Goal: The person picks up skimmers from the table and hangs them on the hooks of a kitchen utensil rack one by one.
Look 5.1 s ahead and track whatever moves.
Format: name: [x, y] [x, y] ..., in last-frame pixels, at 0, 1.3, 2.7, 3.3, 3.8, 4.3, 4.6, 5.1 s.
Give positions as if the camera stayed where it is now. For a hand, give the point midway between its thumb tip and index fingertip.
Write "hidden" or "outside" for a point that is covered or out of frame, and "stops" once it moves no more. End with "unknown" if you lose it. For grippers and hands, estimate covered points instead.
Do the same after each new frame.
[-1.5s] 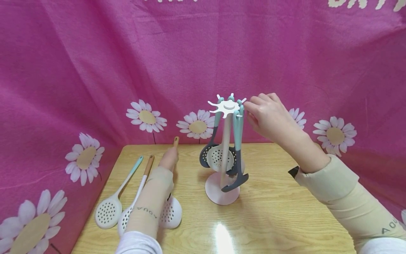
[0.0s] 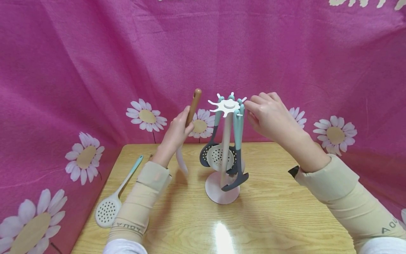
white skimmer with wooden handle: [183, 134] [195, 132] [201, 137] stops
left hand: [195, 116] [204, 119] [210, 123] [211, 123] [211, 123] [198, 123] [187, 128] [171, 142]

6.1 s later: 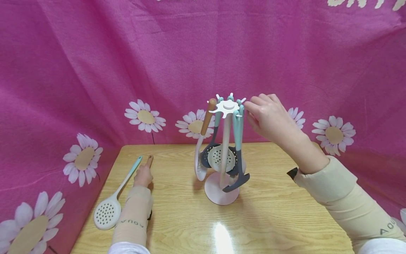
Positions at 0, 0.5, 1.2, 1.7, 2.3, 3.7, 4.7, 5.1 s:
white skimmer with wooden handle: [138, 193] [138, 193] [139, 193] [145, 186] [154, 177] [169, 136] [182, 145] [186, 147]

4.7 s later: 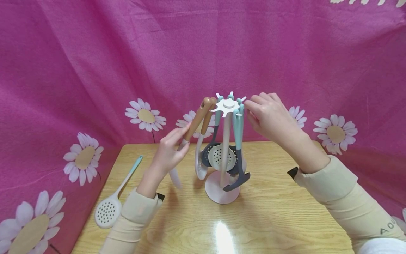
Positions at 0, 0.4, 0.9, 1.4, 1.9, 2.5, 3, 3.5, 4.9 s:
white skimmer with wooden handle: [182, 145] [186, 147] [193, 148] [197, 149] [201, 150] [204, 150] stops
left hand: [192, 133] [194, 137] [199, 138] [203, 139] [206, 140] [209, 141] [210, 141] [210, 141] [145, 151]

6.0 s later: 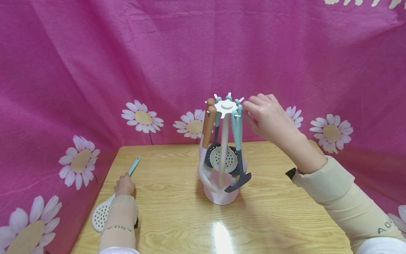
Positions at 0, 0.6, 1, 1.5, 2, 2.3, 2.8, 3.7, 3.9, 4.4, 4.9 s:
white skimmer with mint handle: [116, 195] [117, 194] [117, 194] [118, 194] [123, 187] [130, 174] [144, 158] [172, 141] [179, 146] [193, 155] [202, 156]
left hand: [136, 177] [135, 179] [134, 177] [135, 178] [139, 172] [143, 162] [153, 150] [176, 138] [182, 142] [195, 155] [202, 159]

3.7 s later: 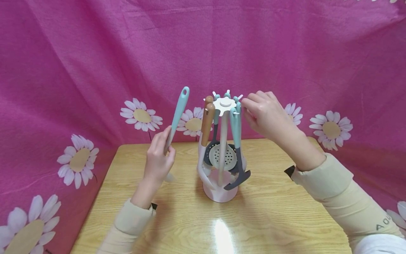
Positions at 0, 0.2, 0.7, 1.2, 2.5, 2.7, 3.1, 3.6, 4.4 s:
white skimmer with mint handle: [169, 140] [175, 145] [190, 154] [199, 155] [212, 156] [214, 156] stops
left hand: [174, 136] [181, 141] [194, 153] [200, 158] [214, 158] [217, 157] [219, 157] stops

